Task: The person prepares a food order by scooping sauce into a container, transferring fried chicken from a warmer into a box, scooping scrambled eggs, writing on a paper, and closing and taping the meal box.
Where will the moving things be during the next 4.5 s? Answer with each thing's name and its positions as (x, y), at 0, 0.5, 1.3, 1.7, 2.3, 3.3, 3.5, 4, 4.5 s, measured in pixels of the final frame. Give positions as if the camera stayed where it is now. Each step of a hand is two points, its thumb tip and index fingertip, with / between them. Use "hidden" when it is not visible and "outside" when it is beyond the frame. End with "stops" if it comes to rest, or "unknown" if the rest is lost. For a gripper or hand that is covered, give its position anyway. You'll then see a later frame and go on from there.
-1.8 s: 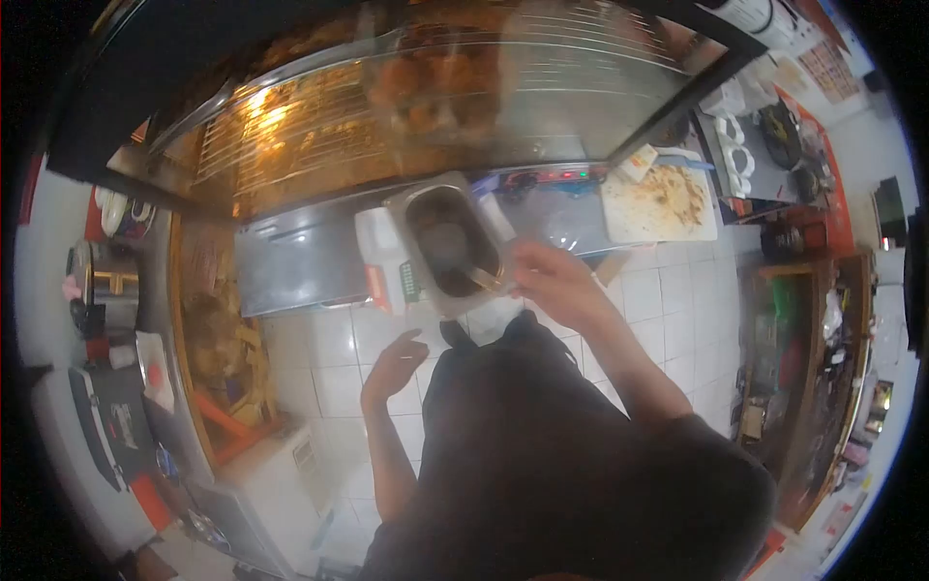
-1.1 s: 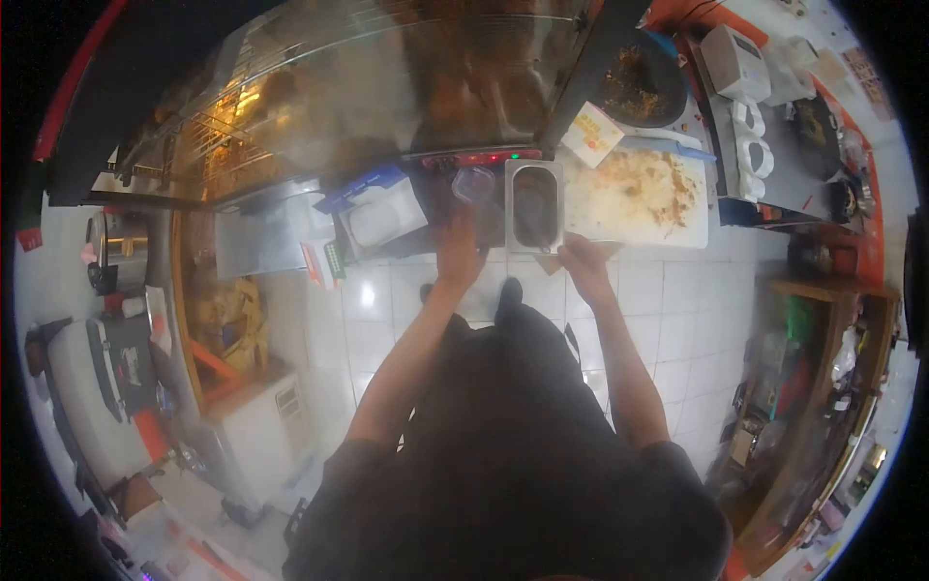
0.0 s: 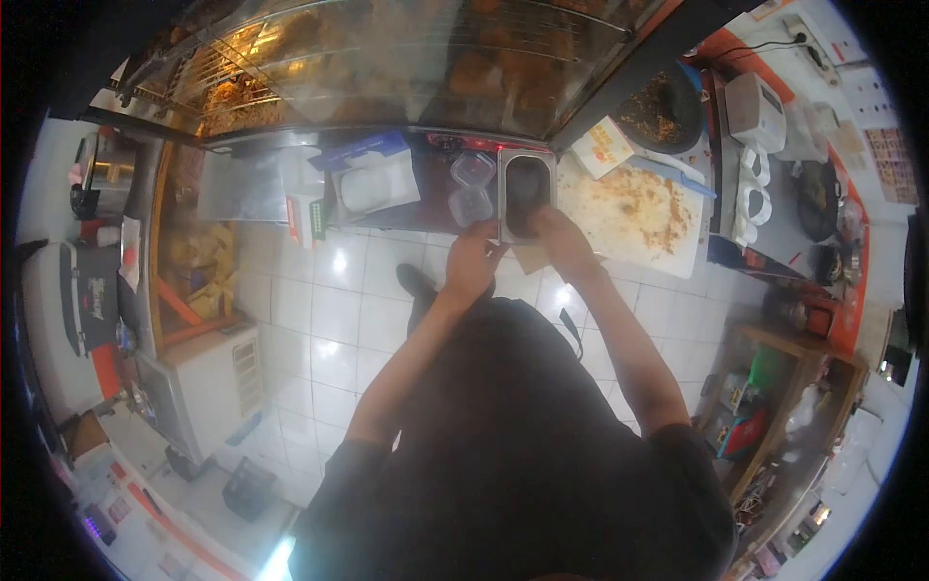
metal serving spoon: (531, 208) (539, 213) (534, 215) (539, 226) (547, 216) (535, 182) (526, 180) (547, 174) (567, 185)
small clear plastic sauce cup: (470, 206) (470, 206) (470, 206) (470, 206) (470, 206) (474, 201) (494, 193) (505, 183) (513, 184)
left hand: (507, 247)/(496, 223) (505, 248)/(497, 224) (507, 248)/(492, 207) (509, 247)/(494, 205) (496, 252)/(478, 202) (485, 221)/(454, 170) (514, 211)/(464, 144) (523, 202)/(490, 141) (521, 207)/(496, 154)
right hand: (540, 237)/(532, 225) (562, 216)/(555, 208) (554, 222)/(550, 216) (553, 230)/(549, 224) (576, 226)/(570, 224) (599, 195)/(594, 192) (589, 186)/(583, 183) (584, 222)/(581, 209) (609, 213)/(602, 202)

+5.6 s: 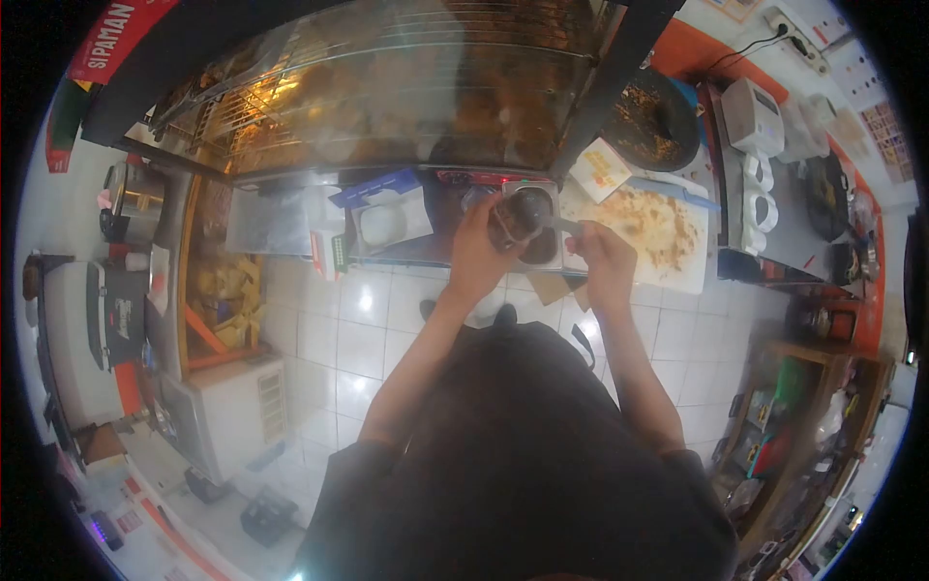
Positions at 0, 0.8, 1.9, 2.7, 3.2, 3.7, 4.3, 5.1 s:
rectangular steel sauce pan: (537, 238) (537, 238) (537, 238) (537, 238) (537, 238) (537, 238) (564, 232) (607, 230)
metal serving spoon: (543, 218) (548, 221) (558, 215) (542, 239) (541, 243) (545, 244) (569, 252) hidden
small clear plastic sauce cup: (511, 227) (516, 227) (523, 220) (455, 226) (465, 249) (475, 249) stops
small clear plastic lid: (481, 203) (481, 203) (481, 203) (481, 203) (481, 203) (484, 204) (488, 206) (526, 220)
left hand: (522, 243)/(500, 194) (526, 240)/(502, 197) (531, 238)/(508, 193) (469, 247)/(436, 210) (476, 268)/(460, 232) (482, 215)/(465, 195) (490, 225)/(477, 204) (546, 244)/(535, 207)
right hand: (588, 229)/(577, 227) (592, 230)/(578, 229) (588, 237)/(588, 234) (564, 263)/(558, 250) (560, 254)/(559, 244) (565, 254)/(560, 248) (583, 278)/(579, 262) (620, 273)/(623, 262)

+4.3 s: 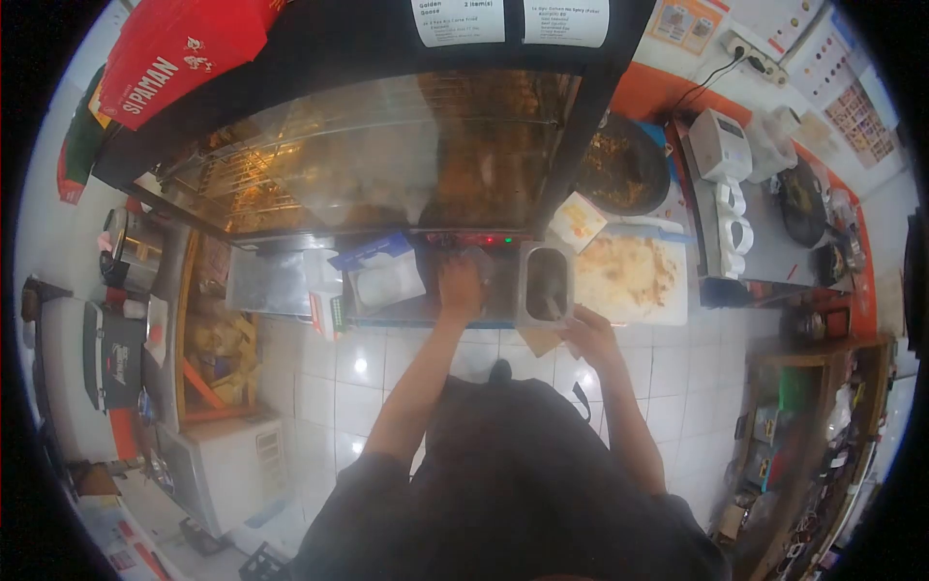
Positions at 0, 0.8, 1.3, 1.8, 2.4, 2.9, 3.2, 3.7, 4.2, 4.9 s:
rectangular steel sauce pan: (547, 283) (588, 277) (591, 278) (591, 278) (591, 278) (591, 278) (591, 278) (591, 278) (591, 278) (517, 310)
small clear plastic sauce cup: (466, 304) (466, 304) (466, 304) (461, 309) (446, 301) (457, 304) (445, 299) (400, 280) stops
small clear plastic lid: (476, 264) (512, 276) (474, 304) (465, 303) (460, 297) (469, 301) (456, 297) (405, 278) stops
left hand: (479, 283)/(466, 263) (532, 296)/(520, 263) (491, 326)/(469, 290) (469, 326)/(450, 298) (453, 315)/(442, 298) (456, 317)/(445, 295) (399, 323)/(391, 305) (339, 321)/(336, 311) (399, 383)/(399, 371) (384, 419)/(388, 419)
right hand: (568, 323)/(564, 309) (603, 316)/(606, 304) (554, 355)/(551, 356) (482, 307)/(484, 299) (467, 306)/(468, 283) (464, 312)/(452, 281) (451, 317)/(442, 279) (405, 288)/(393, 277) (585, 344)/(580, 339) (543, 348)/(542, 342)

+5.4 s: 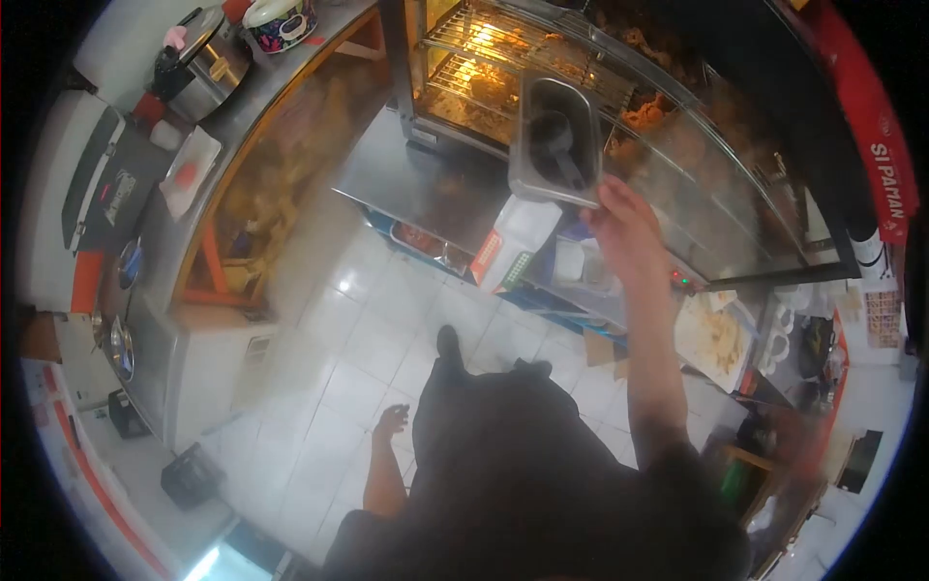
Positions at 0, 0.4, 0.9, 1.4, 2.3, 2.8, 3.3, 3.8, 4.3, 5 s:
rectangular steel sauce pan: (557, 139) (537, 140) (577, 106) hidden hidden hidden hidden hidden hidden hidden
clear plastic glove: hidden hidden hidden hidden hidden (787, 324) (781, 335) (664, 312) (544, 304) (481, 248)
left hand: (405, 407)/(404, 404) (414, 416)/(414, 409) (394, 394)/(396, 390) (434, 367)/(433, 363) (513, 378)/(507, 367) (780, 342)/(787, 326) (770, 352)/(780, 345) (683, 390)/(694, 386) (574, 424)/(580, 419) (483, 347)/(481, 340)
right hand: (603, 185)/(596, 175) (568, 173)/(566, 171) (595, 122)/(590, 122) (573, 332)/(569, 329) (721, 251)/(716, 249) (796, 327)/(794, 324) (763, 357)/(769, 344) (640, 360)/(635, 321) (585, 343)/(534, 268) (461, 298)/(452, 251)

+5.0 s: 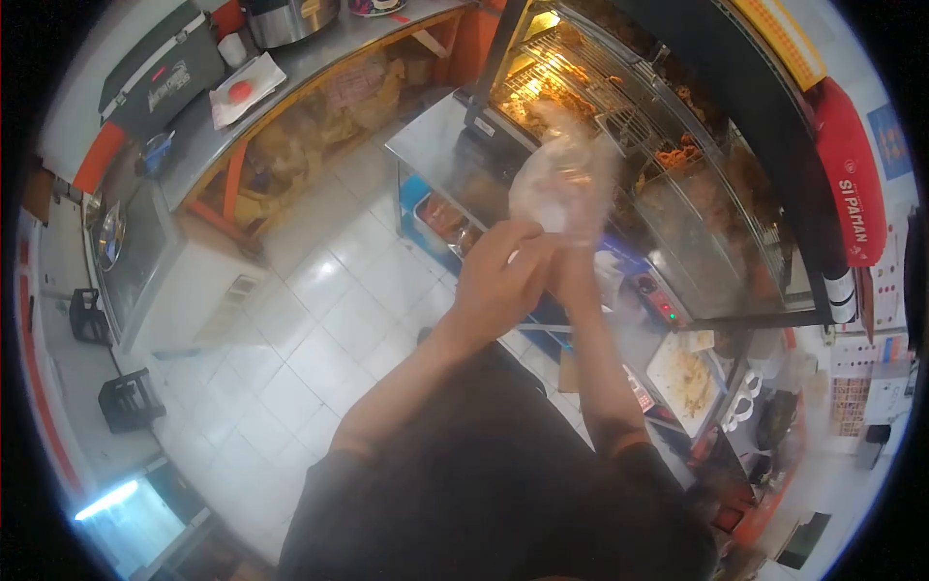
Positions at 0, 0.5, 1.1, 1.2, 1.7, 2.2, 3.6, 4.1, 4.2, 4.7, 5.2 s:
white, orange and green takeaway box: (538, 235) (538, 235) (538, 235) (538, 235) (538, 235) (506, 235) (498, 200) stops
clear plastic glove: (566, 182) (607, 162) (590, 81) (593, 64) (608, 77) (561, 220) (569, 219) (620, 227) (680, 276) (740, 333) hidden
sliding glass warmer door: (718, 247) (718, 247) (718, 247) (718, 247) (718, 247) (718, 247) (718, 247) (718, 247) (718, 247) (716, 249) (654, 193)
left hand: (547, 260)/(555, 244) (590, 220)/(598, 209) (557, 181)/(556, 162) (524, 229)/(517, 224) (546, 290)/(544, 297) (505, 235)/(507, 251) (563, 262)/(560, 232) (606, 232)/(617, 217) (664, 290)/(676, 271) (756, 284)/(721, 246) (714, 211)/(674, 175)
right hand: (530, 225)/(537, 184) (600, 167)/(597, 145) (566, 70)/(577, 68) (571, 53)/(579, 50) (592, 70)/(596, 61) (549, 217)/(557, 194) (578, 213)/(567, 203) (655, 299)/(682, 268) (676, 307)/(700, 283) (746, 329)/(747, 325) (781, 329)/(780, 327)

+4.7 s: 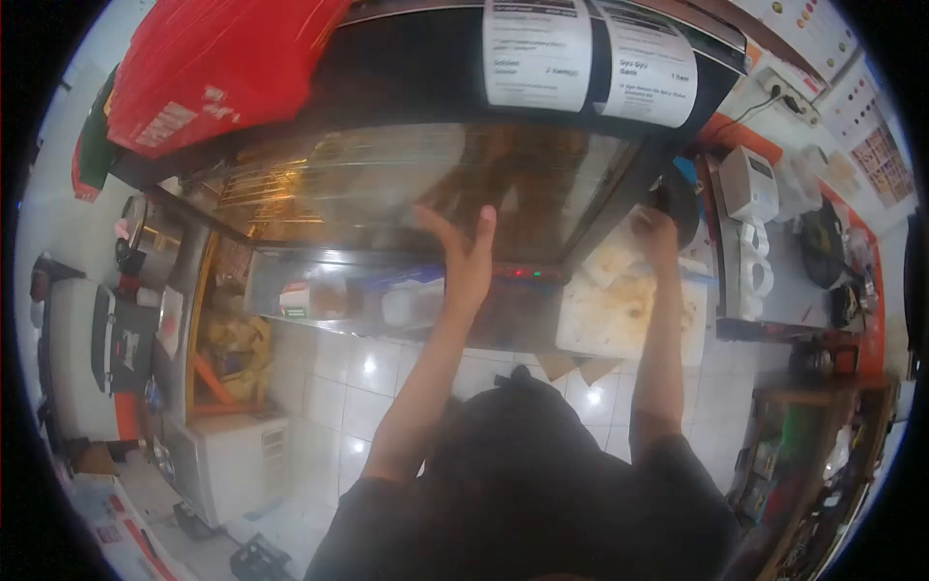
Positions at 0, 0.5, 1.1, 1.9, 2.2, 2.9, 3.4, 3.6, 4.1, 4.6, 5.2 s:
blue-lidded meal box with rice: (414, 302) (414, 302) (414, 302) (417, 304) (421, 307) (642, 430) (797, 411) (815, 373) (802, 274) (806, 261) (806, 255)
white, orange and green takeaway box: (315, 299) (315, 299) (315, 299) (321, 301) (316, 305) (532, 389) (767, 365) (793, 330) (790, 252) stops
piece of fried chicken: (328, 299) (328, 299) (328, 299) (328, 299) (329, 305) (541, 410) (758, 384) (788, 345) (785, 262) (791, 257) (791, 257)
printed order receipt: (647, 76) (647, 76) (635, 128) hidden hidden hidden hidden hidden hidden (823, 286) (810, 282)
sliding glass warmer door: (472, 189) (371, 202) (315, 184) (305, 198) (305, 198) hidden hidden hidden hidden hidden hidden
left hand: (486, 209)/(417, 207) (331, 213)/(311, 207) (254, 212)/(240, 214) (327, 313)/(321, 312) (324, 328)/(320, 319) (515, 420)/(508, 397) (748, 378)/(751, 364) (780, 335)/(783, 324) (784, 256)/(782, 248) (809, 283)/(811, 274) (809, 268)/(813, 250)
right hand: (636, 222)/(639, 214) (681, 186)/(681, 182) (643, 153)/(664, 143) (450, 311)/(462, 313) (460, 314)/(466, 318) (671, 449)/(668, 448) (802, 435)/(796, 441) (817, 399)/(812, 406) (812, 290)/(810, 291) (822, 284)/(819, 279) (812, 284)/(811, 276)

